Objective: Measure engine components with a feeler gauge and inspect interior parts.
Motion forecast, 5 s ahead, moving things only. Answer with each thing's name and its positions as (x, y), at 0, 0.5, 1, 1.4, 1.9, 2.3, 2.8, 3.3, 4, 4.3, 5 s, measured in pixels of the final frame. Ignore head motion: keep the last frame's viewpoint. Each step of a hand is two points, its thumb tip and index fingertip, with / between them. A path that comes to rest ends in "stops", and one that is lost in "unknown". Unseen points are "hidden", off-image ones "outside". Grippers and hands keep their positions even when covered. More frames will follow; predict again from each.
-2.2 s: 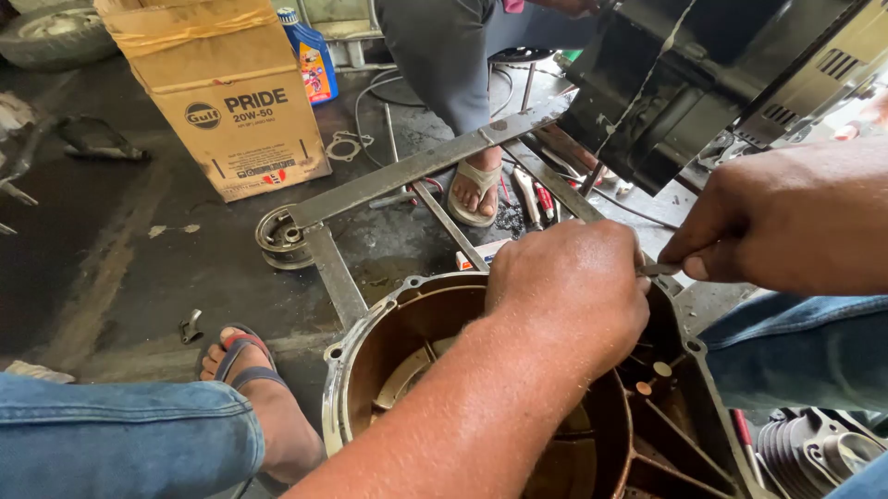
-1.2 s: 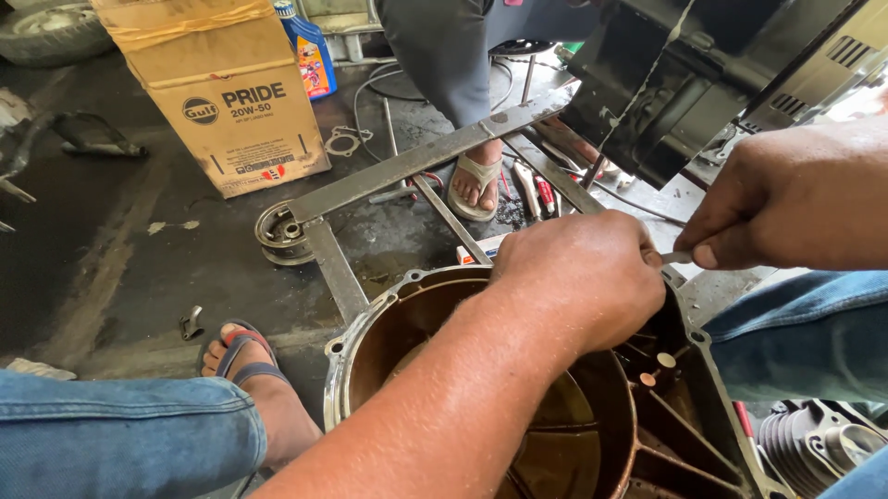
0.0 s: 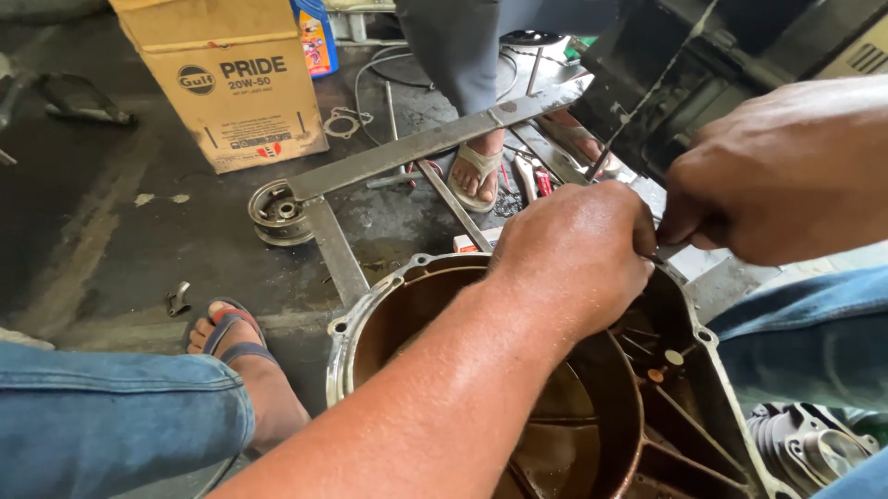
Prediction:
left hand: (634, 265)/(642, 254) (626, 257)/(640, 243) (622, 246)/(632, 238) (620, 251)/(626, 245) (619, 254)/(625, 247) (639, 255)/(633, 240) (652, 272)/(632, 246) (644, 261)/(632, 250) (653, 271)/(625, 252) (655, 273)/(632, 255) (640, 264)/(639, 260)
right hand: (726, 226)/(673, 248) (697, 254)/(675, 247) (700, 266)/(665, 257) (683, 265)/(660, 250) (690, 265)/(659, 257) (704, 253)/(679, 251) (681, 264)/(660, 261) (668, 268)/(675, 269) (692, 246)/(681, 254) (686, 260)/(669, 262) (689, 257)/(698, 251)

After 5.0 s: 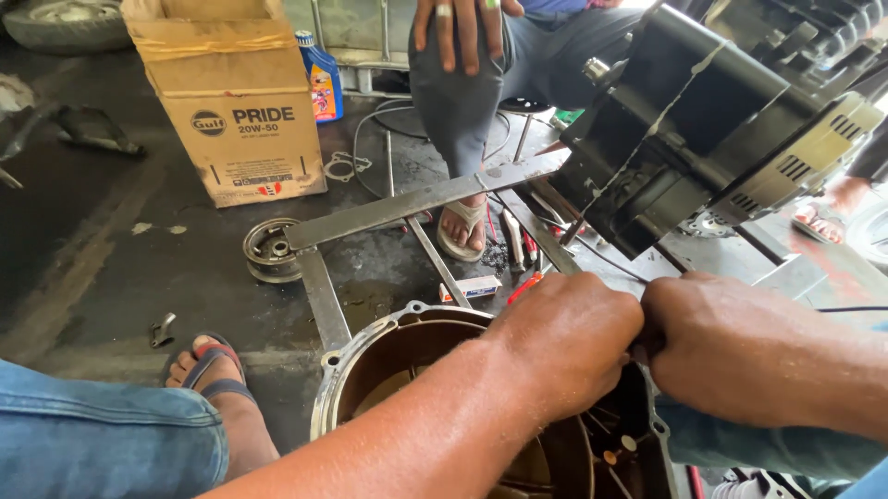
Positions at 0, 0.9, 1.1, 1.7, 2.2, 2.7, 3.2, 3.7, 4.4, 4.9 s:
thin flat metal blade: hidden (642, 325) (630, 341) (637, 345) (638, 349) (633, 338) (639, 336) (633, 340) stops
left hand: (614, 354)/(614, 349) (620, 360)/(607, 341) (630, 364)/(603, 339) (630, 370)/(610, 332) (630, 376)/(613, 339) (628, 369)/(611, 333) (640, 361)/(609, 331) (638, 359)/(612, 329) (639, 364)/(614, 330) (620, 360)/(601, 338)
right hand: (660, 350)/(670, 344) (652, 336)/(655, 346) (656, 346)/(658, 358) (663, 347)/(673, 364) (665, 350)/(701, 368) (660, 341)/(691, 350) (657, 347)/(661, 350) (643, 350)/(649, 354) (661, 352)/(678, 370) (664, 355)/(674, 373)

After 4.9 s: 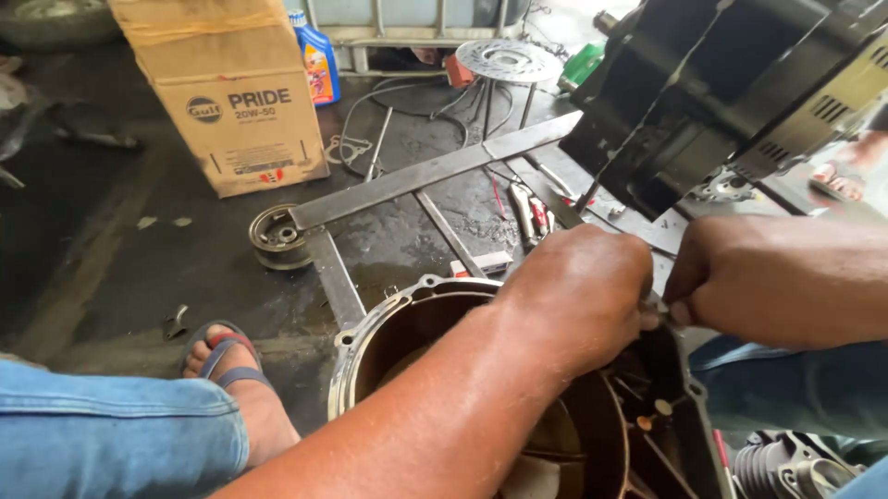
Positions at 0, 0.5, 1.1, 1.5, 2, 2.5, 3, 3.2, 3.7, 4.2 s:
thin flat metal blade: (658, 306) (656, 299) (671, 311) (674, 319) (681, 320) (659, 294) (679, 296) (675, 300) (682, 287) (681, 298)
left hand: (649, 321)/(627, 300) (659, 318)/(637, 294) (666, 324)/(641, 302) (663, 322)/(638, 300) (668, 322)/(645, 300) (664, 301)/(644, 289) (672, 307)/(643, 288) (666, 301)/(644, 292) (675, 303)/(652, 285) (673, 311)/(653, 295)
right hand: (694, 316)/(704, 335) (677, 297)/(698, 305) (687, 312)/(705, 319) (686, 314)/(712, 300) (690, 299)/(712, 295) (700, 290)/(711, 290) (706, 286)/(718, 290) (715, 296)/(726, 291) (707, 292)/(727, 280) (714, 289)/(735, 288)

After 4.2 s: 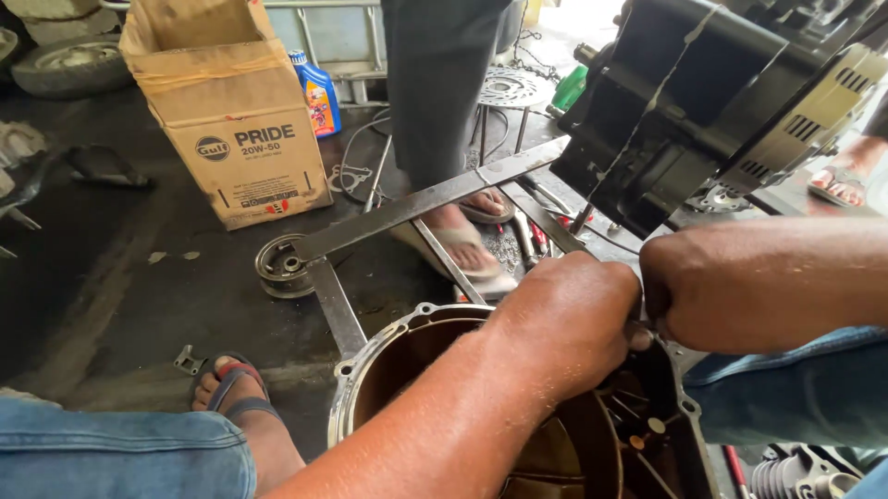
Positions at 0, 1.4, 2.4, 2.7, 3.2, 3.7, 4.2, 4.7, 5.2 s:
thin flat metal blade: (647, 326) (652, 313) (665, 333) (670, 330) (667, 327) (660, 281) (655, 283) (670, 269) (668, 263)
left hand: (638, 340)/(621, 324) (641, 332)/(641, 344) (619, 331)/(621, 338) (635, 336)/(616, 335) (618, 327)/(629, 336) (685, 351)/(628, 323) (694, 359)/(650, 341) (683, 353)/(670, 343) (688, 349)/(660, 328)
right hand: (676, 316)/(697, 313) (699, 349)/(725, 355) (694, 346)/(737, 345) (700, 342)/(731, 342) (703, 336)/(739, 334) (682, 296)/(716, 303) (679, 294)/(712, 300) (703, 273)/(706, 283) (684, 269)/(692, 276)

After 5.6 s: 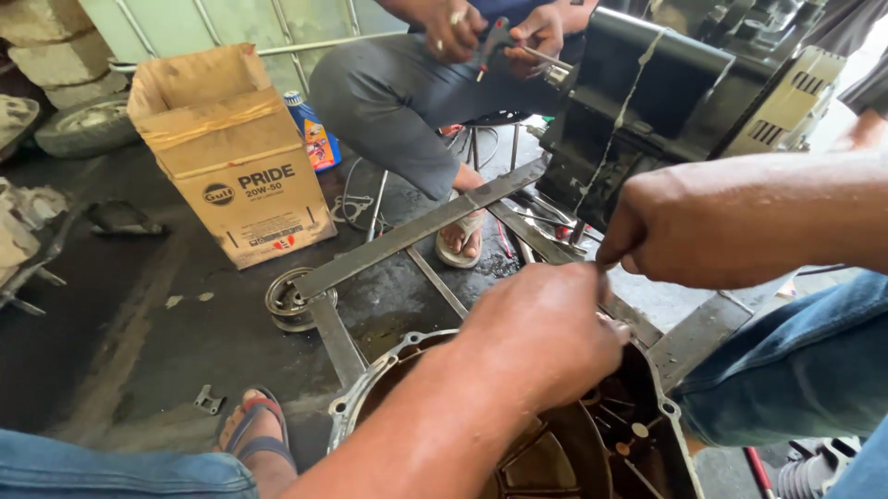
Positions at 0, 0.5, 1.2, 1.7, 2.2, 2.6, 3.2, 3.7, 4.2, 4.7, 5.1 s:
thin flat metal blade: (605, 268) (601, 316) (564, 325) (576, 330) (576, 328) (575, 329) (567, 328) (578, 315) (589, 303) (562, 324) (555, 331)
left hand: (630, 339)/(595, 312) (602, 363)/(536, 336) (579, 346)/(548, 330) (574, 350)/(548, 330) (579, 351)/(545, 333) (580, 348)/(541, 320) (564, 336)/(540, 320) (598, 360)/(547, 329) (577, 347)/(535, 313) (572, 374)/(517, 334) (581, 360)/(522, 353)
right hand: (641, 267)/(624, 271) (620, 321)/(626, 318) (576, 334)/(588, 334) (590, 337)/(606, 330) (602, 326)/(609, 321) (594, 334)/(609, 333) (588, 326)/(594, 328) (588, 326)/(604, 339) (596, 308)/(609, 310) (583, 327)/(590, 328) (573, 344)/(592, 342)

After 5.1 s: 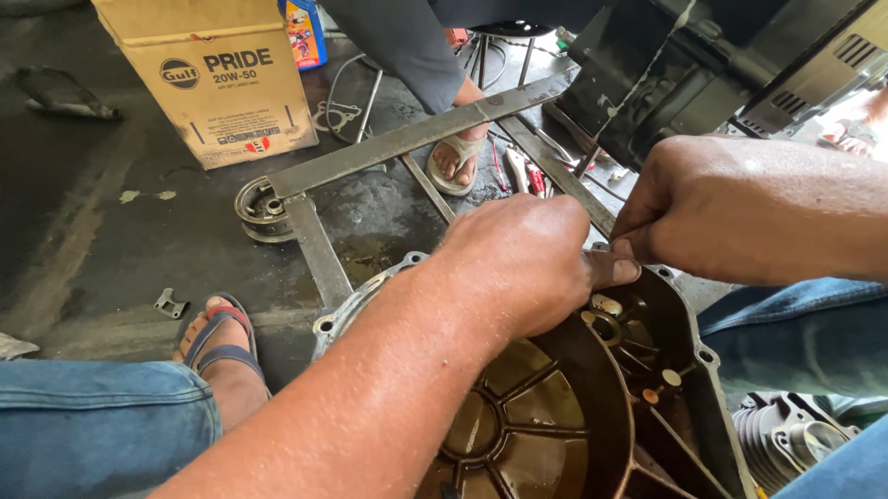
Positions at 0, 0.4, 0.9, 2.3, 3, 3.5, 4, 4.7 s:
thin flat metal blade: (601, 247) (597, 242) hidden (584, 246) (620, 236) (619, 239) (618, 243) hidden
left hand: (638, 279)/(558, 269) (573, 268)/(562, 257) (564, 250)/(554, 253) (568, 268)/(555, 253) (597, 239)/(545, 228) (600, 213)/(565, 205) (588, 215)/(554, 197) (625, 135)/(607, 194)
right hand: (621, 263)/(636, 264) (617, 273)/(636, 260) (606, 242)/(620, 240) (606, 233)/(621, 225) (645, 236)/(678, 251) (633, 246)/(683, 274) (637, 250)/(689, 284) (605, 194)/(664, 211)

